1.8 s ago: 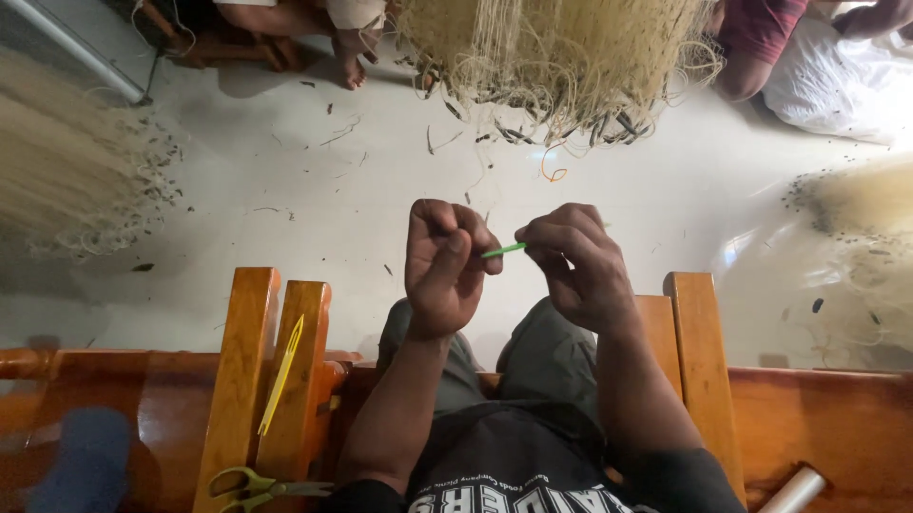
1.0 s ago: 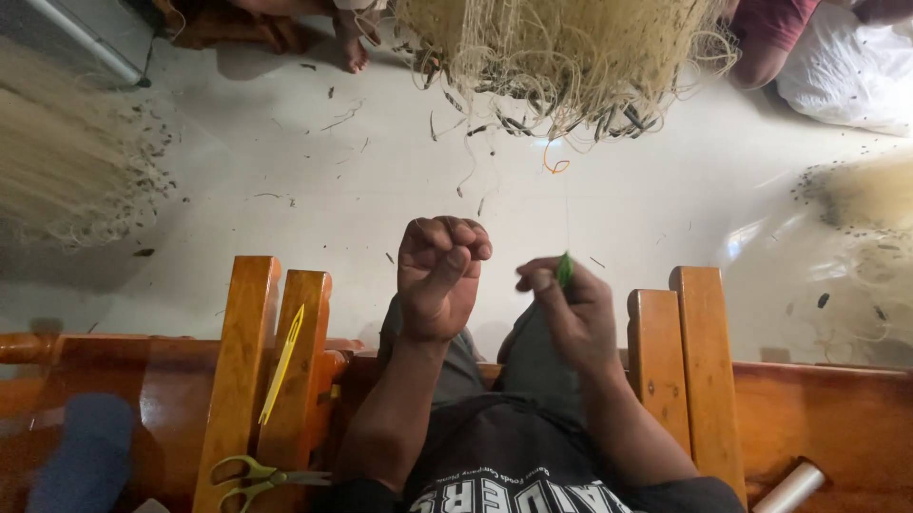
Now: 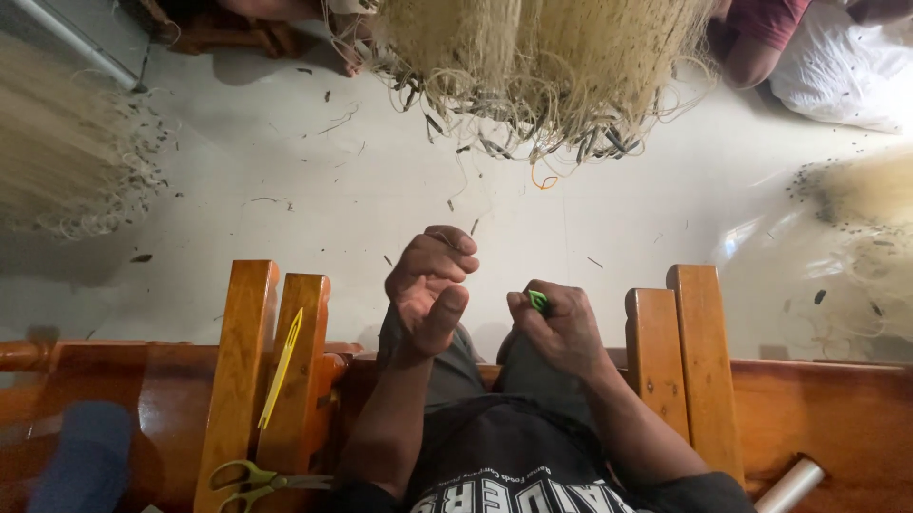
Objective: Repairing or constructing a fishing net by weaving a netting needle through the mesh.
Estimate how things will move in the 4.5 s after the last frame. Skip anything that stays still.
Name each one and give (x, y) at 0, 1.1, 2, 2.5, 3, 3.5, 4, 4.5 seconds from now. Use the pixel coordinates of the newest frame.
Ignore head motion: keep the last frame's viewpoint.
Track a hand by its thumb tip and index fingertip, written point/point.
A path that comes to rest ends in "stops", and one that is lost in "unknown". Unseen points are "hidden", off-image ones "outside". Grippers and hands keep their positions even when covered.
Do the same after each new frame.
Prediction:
green netting needle: (538, 299) (470, 258) (548, 326) (465, 211) (531, 230) (621, 295) (525, 227) (633, 321)
left hand: (464, 292)/(460, 283) (466, 237)/(450, 249) (500, 219)/(483, 199) (400, 239)/(405, 240) (479, 237)/(469, 238) (512, 255)/(494, 243) (463, 237)/(449, 228) (447, 221)/(425, 224)
right hand: (516, 305)/(529, 324) (472, 277)/(486, 218) (555, 337)/(538, 359) (480, 220)/(470, 208) (511, 224)/(521, 210) (592, 312)/(595, 283) (533, 241)/(526, 226) (653, 283)/(605, 245)

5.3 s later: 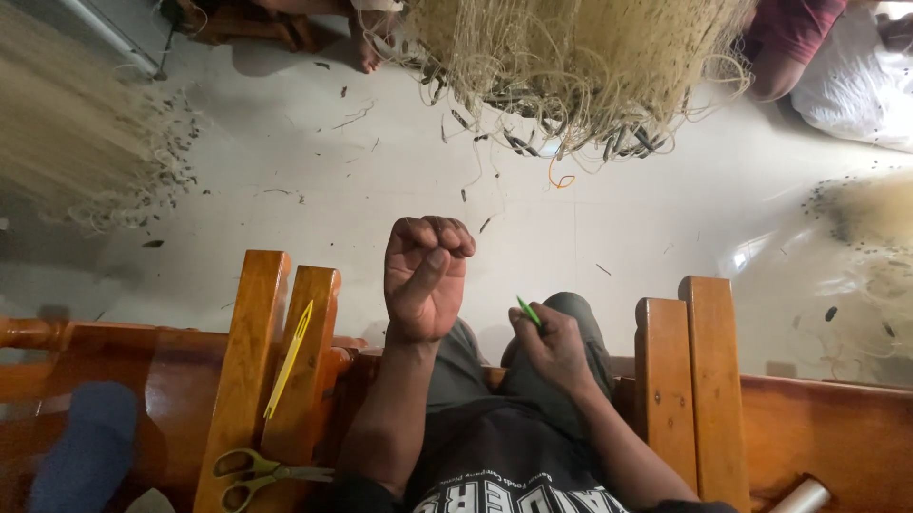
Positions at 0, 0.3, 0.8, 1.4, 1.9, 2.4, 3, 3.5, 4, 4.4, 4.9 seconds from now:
green netting needle: (531, 313) (506, 338) (533, 340) (568, 300) (510, 216) (539, 251) (833, 398) (616, 306) (538, 282) (497, 211) (491, 184)
left hand: (445, 253)/(428, 244) (459, 263)/(446, 251) (457, 269)/(448, 258) (461, 243)/(429, 243) (457, 219)/(442, 228) (493, 199)/(475, 209) (473, 203)/(456, 208) (472, 204)/(436, 199) (432, 193)/(440, 186) (389, 229)/(403, 235) (411, 237)/(426, 246)
right hand: (518, 318)/(522, 338) (499, 342)/(506, 359) (522, 345)/(530, 358) (557, 314)/(564, 305) (514, 222)/(515, 187) (531, 254)/(536, 239) outside/(897, 329) (597, 318)/(589, 312) (522, 299)/(517, 305) (512, 210)/(507, 196) (505, 187)/(500, 184)

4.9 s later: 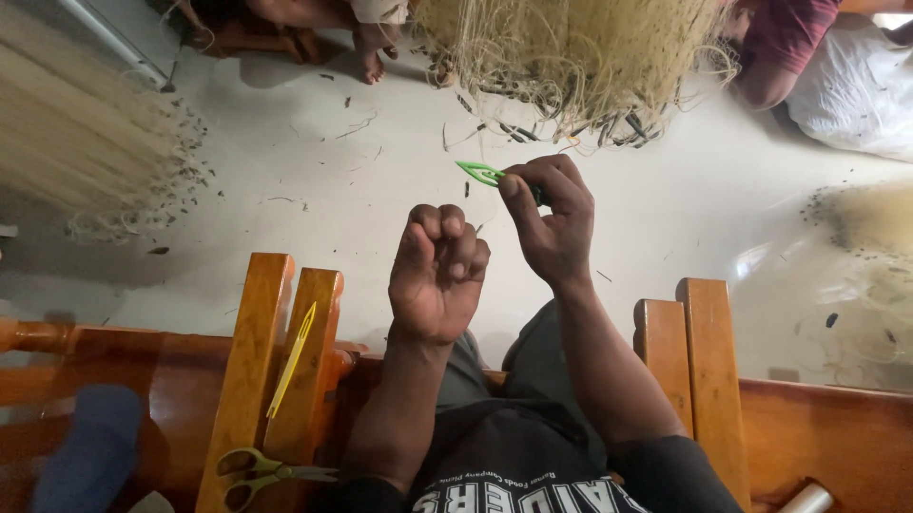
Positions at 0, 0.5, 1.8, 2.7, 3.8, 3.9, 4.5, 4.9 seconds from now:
green netting needle: (492, 177) (577, 201) (652, 265) (504, 326) (527, 221) (510, 203) (584, 273) (573, 283)
left hand: (416, 227)/(430, 236) (469, 228)/(465, 215) (449, 212)/(425, 213) (443, 247)/(425, 231) (430, 208)/(416, 219) (437, 207)/(423, 217) (472, 193)/(455, 201) (462, 192)/(427, 185)
right hand: (505, 179)/(501, 177) (548, 210)/(560, 174) (627, 266)/(599, 242) (493, 330)/(496, 350) (552, 214)/(537, 182) (528, 195)/(526, 170) (559, 298)/(552, 251) (560, 296)/(555, 281)

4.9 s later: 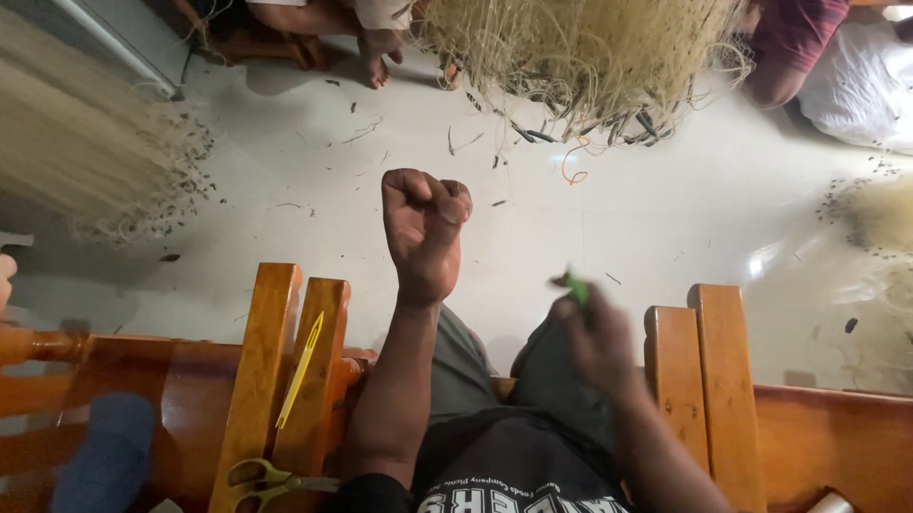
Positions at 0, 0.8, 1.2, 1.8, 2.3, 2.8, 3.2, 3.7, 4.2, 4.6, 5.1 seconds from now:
green netting needle: (576, 289) (509, 206) (508, 189) (536, 209) (733, 300) (513, 243) (648, 227) (601, 227) (548, 306) (586, 296) (568, 403)
left hand: (460, 199)/(425, 193) (397, 215)/(409, 219) (425, 225)/(439, 230) (466, 236)/(472, 226) (502, 237)/(463, 218) (465, 237)/(438, 224) (442, 208)/(420, 215) (428, 214)/(402, 210) (443, 230)/(424, 217) (439, 239)/(419, 229) (482, 253)/(423, 231)
right hand: (563, 302)/(558, 287) (526, 207)/(517, 198) (524, 184)/(512, 177) (511, 233)/(556, 167) (719, 304)/(725, 279) (531, 245)/(515, 230) (662, 231)/(621, 218) (580, 212)/(586, 230) (528, 306)/(536, 321) (556, 286)/(570, 317) (535, 357)/(550, 376)

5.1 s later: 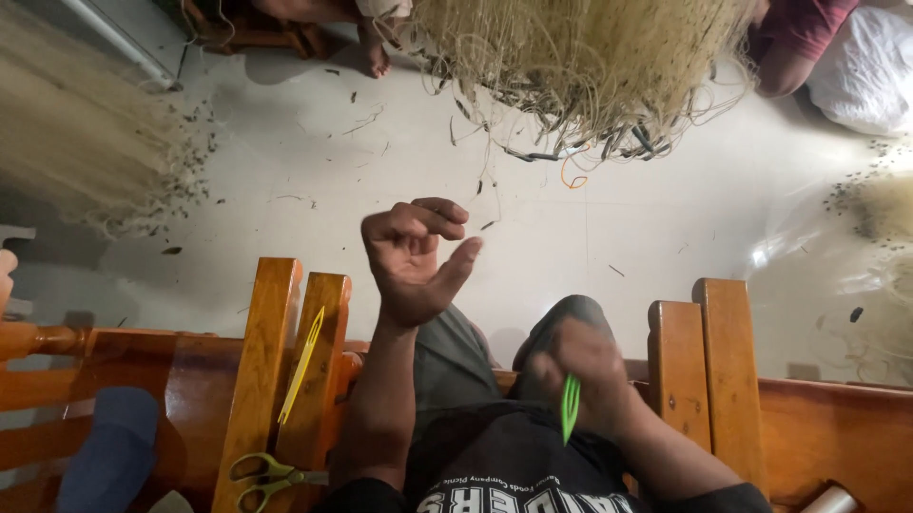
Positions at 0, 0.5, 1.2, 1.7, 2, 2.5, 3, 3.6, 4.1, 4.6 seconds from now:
green netting needle: (569, 403) (520, 198) (489, 236) (710, 233) (541, 346) (527, 242) (523, 194) (663, 333) (522, 240) (703, 239)
left hand: (482, 254)/(420, 232) (427, 206)/(417, 220) (482, 205)/(462, 209) (461, 192)/(435, 187) (502, 197)/(479, 170) (415, 192)/(427, 193) (428, 213)/(441, 219) (523, 230)/(477, 217) (469, 223)/(444, 218) (451, 209)/(424, 214)
right hand: (536, 357)/(551, 376) (537, 197)/(531, 168) (503, 236)/(497, 211) (678, 282)/(673, 281) (520, 332)/(504, 324) (553, 249)/(520, 256) (529, 205)/(536, 172) (677, 333)/(692, 307) (536, 244)/(530, 227) (711, 259)/(679, 257)

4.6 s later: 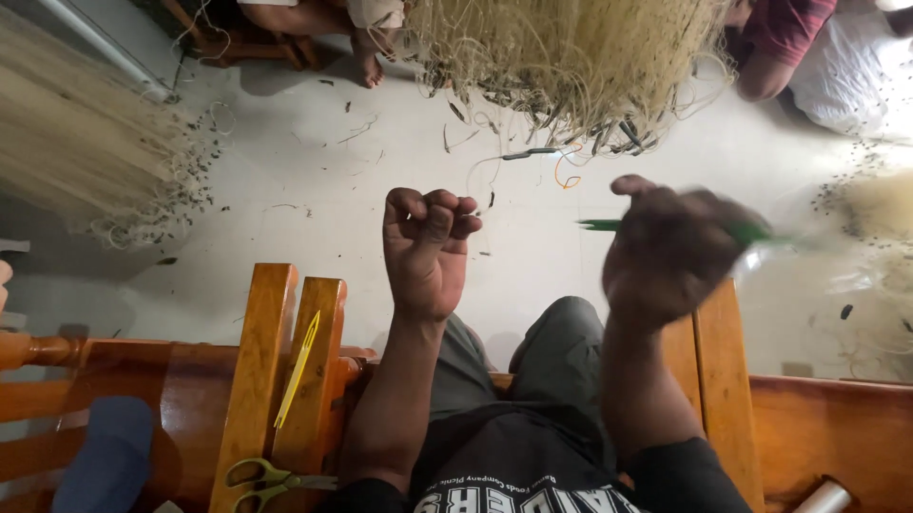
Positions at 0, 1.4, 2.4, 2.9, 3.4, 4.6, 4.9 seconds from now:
green netting needle: (685, 229) (574, 266) (492, 212) (770, 265) (579, 333) (554, 169) (676, 270)
left hand: (444, 208)/(417, 214) (438, 250)/(414, 239) (463, 227)/(430, 223) (462, 206)/(441, 205) (493, 202)/(472, 188) (468, 220)/(454, 214) (491, 227)/(455, 219)
right hand: (693, 248)/(663, 248) (547, 263)/(564, 294) (504, 217)/(508, 184) (821, 251)/(825, 258) (583, 339)/(572, 342) (527, 180)/(530, 158) (663, 269)/(655, 271)

